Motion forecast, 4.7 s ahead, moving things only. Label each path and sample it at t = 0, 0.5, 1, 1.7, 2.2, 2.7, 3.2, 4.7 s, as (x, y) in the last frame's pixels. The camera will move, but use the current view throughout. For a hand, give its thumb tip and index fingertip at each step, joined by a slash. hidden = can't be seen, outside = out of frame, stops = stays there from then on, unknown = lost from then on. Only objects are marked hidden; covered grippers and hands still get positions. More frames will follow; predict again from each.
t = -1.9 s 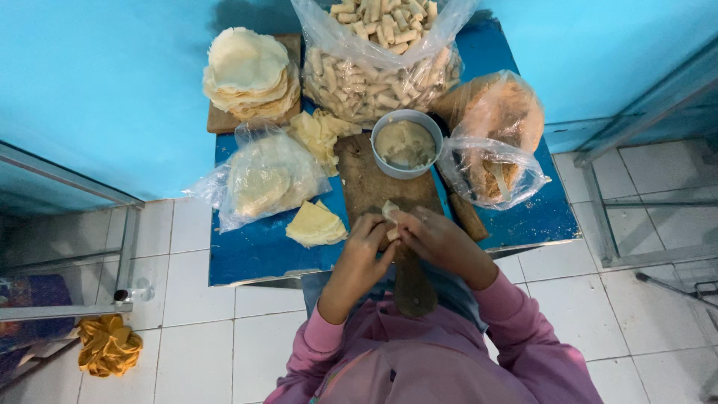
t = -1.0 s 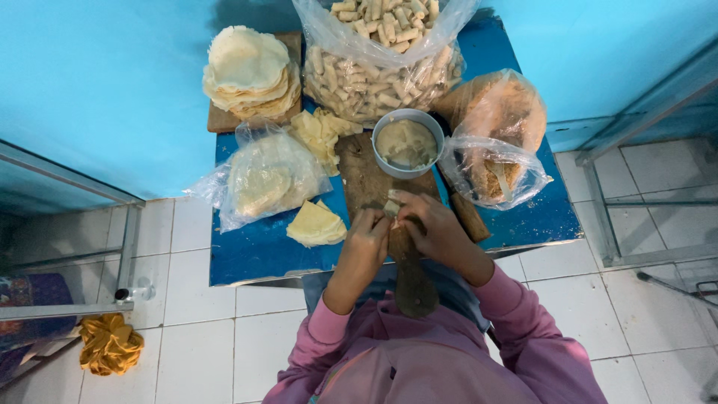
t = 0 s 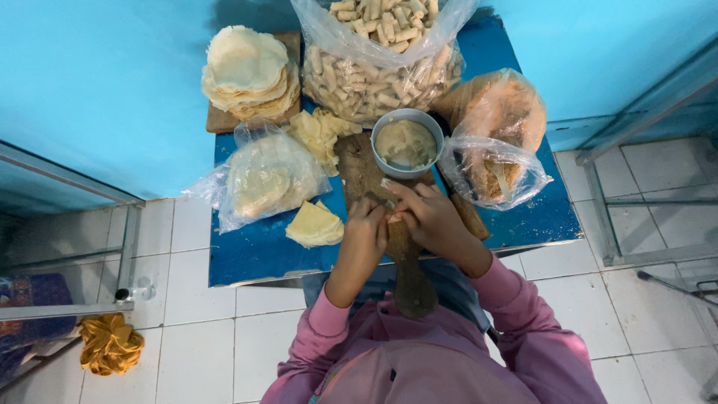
small spring roll: (388, 211) (391, 220) (352, 224) (356, 303) hidden hidden hidden hidden
clear plastic wrapper bag: (258, 180) (258, 180) (258, 180) (258, 180) (223, 225) (196, 222) (204, 253) (214, 252)
left hand: (385, 219)/(387, 214) (392, 231)/(396, 223) (346, 236)/(341, 210) (300, 322)/(262, 274) (116, 275)/(101, 263) (105, 270)/(28, 231) (133, 307)/(110, 295) (76, 329)/(67, 326)
right hand: (402, 217)/(391, 185) (411, 228)/(390, 199) (373, 249)/(358, 219) (370, 319)/(331, 241) (195, 158)/(145, 75) (113, 247)/(51, 199) (137, 361)/(103, 366) (187, 377)/(148, 363)

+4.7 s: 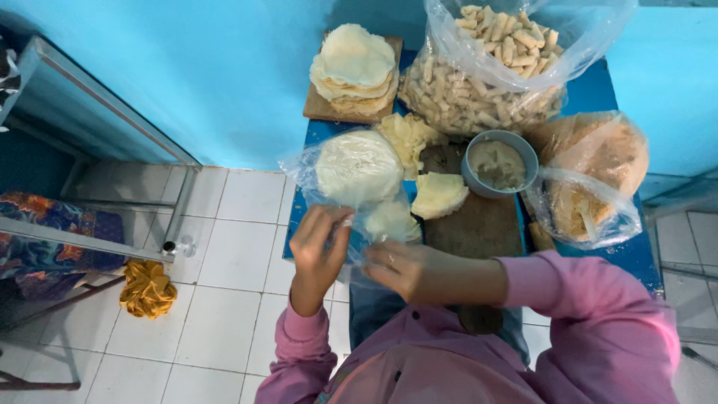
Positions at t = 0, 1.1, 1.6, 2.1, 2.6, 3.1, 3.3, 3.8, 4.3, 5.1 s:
clear plastic wrapper bag: (357, 202) (396, 160) (406, 173) (399, 189) (405, 194) (373, 215) (383, 215) (313, 254) (323, 262) (364, 182)
thin stack of round wrappers: (359, 167) (359, 137) (352, 171) (358, 185) (356, 184) (365, 198) (383, 210) (456, 118) (414, 142) (419, 147)
left hand: (345, 219)/(348, 213) (368, 220)/(360, 202) (375, 179)/(365, 170) (357, 186)/(354, 183) (304, 209)/(285, 187) (262, 183)/(279, 193) (264, 192)/(281, 198) (208, 215)/(208, 210) (215, 208)/(228, 201) (236, 150)/(253, 144)
right hand: (396, 280)/(372, 261) (376, 170)/(365, 134) (392, 172)/(378, 163) (376, 199)/(366, 181) (361, 199)/(365, 143) (390, 236)/(389, 189) (424, 246)/(422, 201) (470, 143)/(527, 75) (422, 164)/(380, 144) (470, 182)/(472, 166)

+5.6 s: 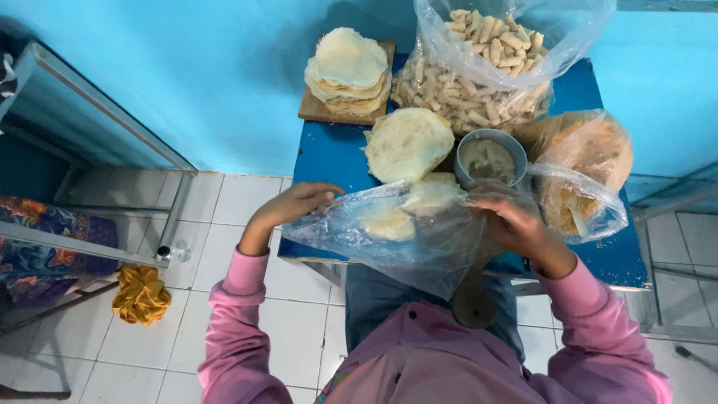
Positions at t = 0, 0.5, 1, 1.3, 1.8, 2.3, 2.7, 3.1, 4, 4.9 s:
clear plastic wrapper bag: (393, 230) (407, 229) (401, 229) (410, 234) (397, 234) (404, 243) (402, 253) (383, 214) (379, 224) (370, 215)
thick stack of round wrappers: (348, 65) (348, 65) (348, 65) (348, 65) (348, 65) (348, 65) (348, 65) (348, 65) (348, 65) (336, 55)
left hand: (332, 195)/(341, 197) (354, 194)/(344, 187) (363, 182)/(371, 176) (371, 193)/(378, 186) (366, 195)/(359, 189) (370, 203)/(375, 210) (380, 225)/(391, 214) (342, 133)/(342, 128) (327, 167)/(324, 151) (310, 80)/(323, 81)
right hand: (488, 208)/(472, 203) (487, 209)/(501, 185) (500, 201)/(500, 181) (502, 202)/(500, 182) (493, 220)/(488, 195) (424, 210)/(415, 167) (416, 209)/(413, 177) (429, 199)/(420, 146) (384, 116)/(372, 69) (340, 67)/(318, 14)

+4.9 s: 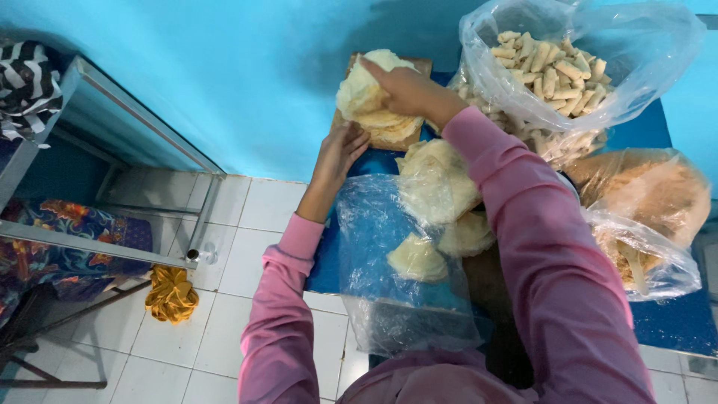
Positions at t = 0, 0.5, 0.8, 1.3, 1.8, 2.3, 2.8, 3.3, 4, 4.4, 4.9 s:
thick stack of round wrappers: (374, 85) (372, 85) (373, 83) (368, 73) (375, 90) (383, 93) (379, 41) (387, 82) (382, 72) (381, 83) (379, 81)
left hand: (346, 122)/(358, 120) (340, 120)/(354, 119) (341, 122)/(355, 119) (333, 70)/(374, 71) (340, 74)/(372, 68) (334, 72)/(379, 72) (336, 80)/(355, 85) (319, 112)/(332, 112) (357, 129)/(364, 127) (361, 133)/(365, 129) (365, 137)/(367, 123)
right hand: (379, 108)/(357, 54) (394, 108)/(345, 66) (390, 103)/(353, 53) (363, 91)/(354, 24) (373, 81)/(374, 24) (380, 136)/(359, 62) (389, 45)/outside (393, 124)/(359, 69) (381, 99)/(360, 45) (394, 126)/(355, 76) (381, 110)/(349, 60)

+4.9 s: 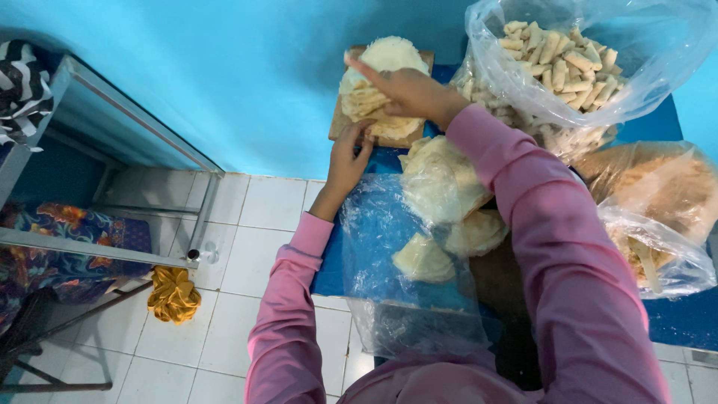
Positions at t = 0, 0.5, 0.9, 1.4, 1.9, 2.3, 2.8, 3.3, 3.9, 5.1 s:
thick stack of round wrappers: (381, 76) (388, 9) (393, 75) (386, 84) (386, 81) (390, 85) (386, 82) (381, 65) (391, 69) (473, 310)
left hand: (369, 136)/(371, 122) (372, 137)/(372, 127) (368, 137)/(371, 126) (366, 136)/(369, 131) (366, 137)/(369, 132) (364, 136)/(369, 130) (365, 137)/(369, 130) (341, 72)/(375, 77) (329, 61)/(378, 74) (454, 362)/(442, 238)
right hand: (386, 108)/(352, 56) (397, 18)/outside (387, 102)/(360, 56) (384, 120)/(360, 60) (388, 101)/(364, 46) (390, 138)/(351, 85) (394, 107)/(364, 53) (392, 79)/(388, 4) (386, 104)/(391, 14) (498, 379)/(566, 276)

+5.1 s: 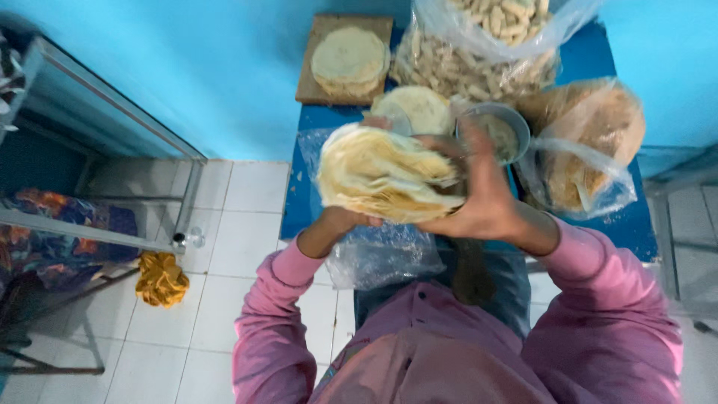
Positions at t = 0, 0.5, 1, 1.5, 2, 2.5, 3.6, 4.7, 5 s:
clear plastic wrapper bag: (376, 241) (368, 206) (395, 204) (391, 202) (413, 205) (431, 197) (422, 214) (396, 210) (379, 201)
thick stack of round wrappers: (387, 174) (489, 249) (457, 272) (421, 206) (409, 219) (410, 197) (407, 202) (373, 186) (357, 191)
left hand: (375, 223)/(369, 133) (378, 271)/(381, 257) (438, 259)/(438, 248) (455, 307)/(454, 282) (384, 244)/(403, 203) (388, 213)/(413, 191) (380, 213)/(402, 198) (376, 232)/(383, 219) (369, 225)/(379, 218)
right hand: (406, 225)/(440, 115) (517, 273)/(522, 186) (445, 303)/(496, 256) (453, 247)/(506, 221) (417, 253)/(477, 230) (402, 229)/(495, 192) (415, 263)/(402, 245) (396, 252)/(380, 224) (379, 239)/(353, 206)

